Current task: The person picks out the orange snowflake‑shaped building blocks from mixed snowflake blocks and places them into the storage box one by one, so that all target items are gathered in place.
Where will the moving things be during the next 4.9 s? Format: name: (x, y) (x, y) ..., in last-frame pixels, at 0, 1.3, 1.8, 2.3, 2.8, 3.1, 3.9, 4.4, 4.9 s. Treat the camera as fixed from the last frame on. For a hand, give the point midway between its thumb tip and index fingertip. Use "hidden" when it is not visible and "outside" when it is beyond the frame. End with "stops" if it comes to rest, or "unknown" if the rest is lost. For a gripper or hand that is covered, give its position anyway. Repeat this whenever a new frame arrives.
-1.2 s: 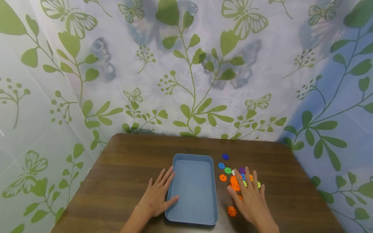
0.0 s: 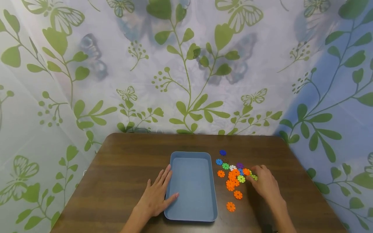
orange snowflake block: (247, 172) (247, 172) (247, 171) (247, 172) (245, 171) (242, 169) (215, 172) (193, 180) (184, 186)
right hand: (252, 176) (250, 173) (251, 173) (250, 173) (249, 172) (246, 170) (218, 173) (195, 178) (185, 184)

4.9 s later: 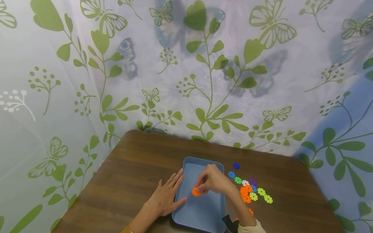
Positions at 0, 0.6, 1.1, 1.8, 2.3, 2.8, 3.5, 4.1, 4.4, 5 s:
orange snowflake block: (197, 192) (190, 197) (189, 201) (190, 206) stops
right hand: (198, 190) (191, 196) (191, 199) (191, 204) (192, 204) (192, 204) (192, 198) (202, 178) (222, 174) (251, 183)

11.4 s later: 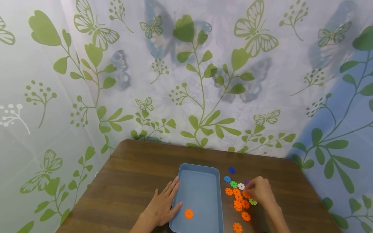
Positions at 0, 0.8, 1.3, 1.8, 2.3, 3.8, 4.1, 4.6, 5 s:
orange snowflake block: (247, 194) (231, 179) (219, 176) (202, 177) (193, 184) (192, 199) stops
right hand: (249, 192) (233, 179) (219, 175) (202, 176) (194, 183) (193, 198) stops

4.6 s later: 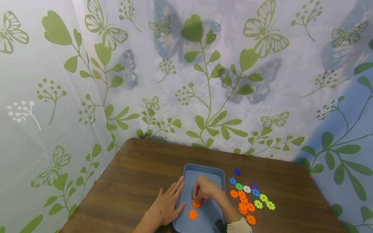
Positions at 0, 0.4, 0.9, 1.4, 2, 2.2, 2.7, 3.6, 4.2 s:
right hand: (197, 202) (197, 202) (196, 203) (196, 203) (197, 200) (198, 194) (207, 177) (240, 177) (248, 191)

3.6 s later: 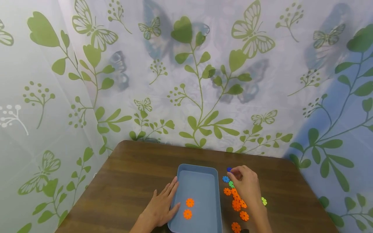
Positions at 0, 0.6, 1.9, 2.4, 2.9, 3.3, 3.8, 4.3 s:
right hand: (232, 175) (241, 188) (246, 206) (246, 206) (246, 206) (245, 206) (246, 207) (246, 210)

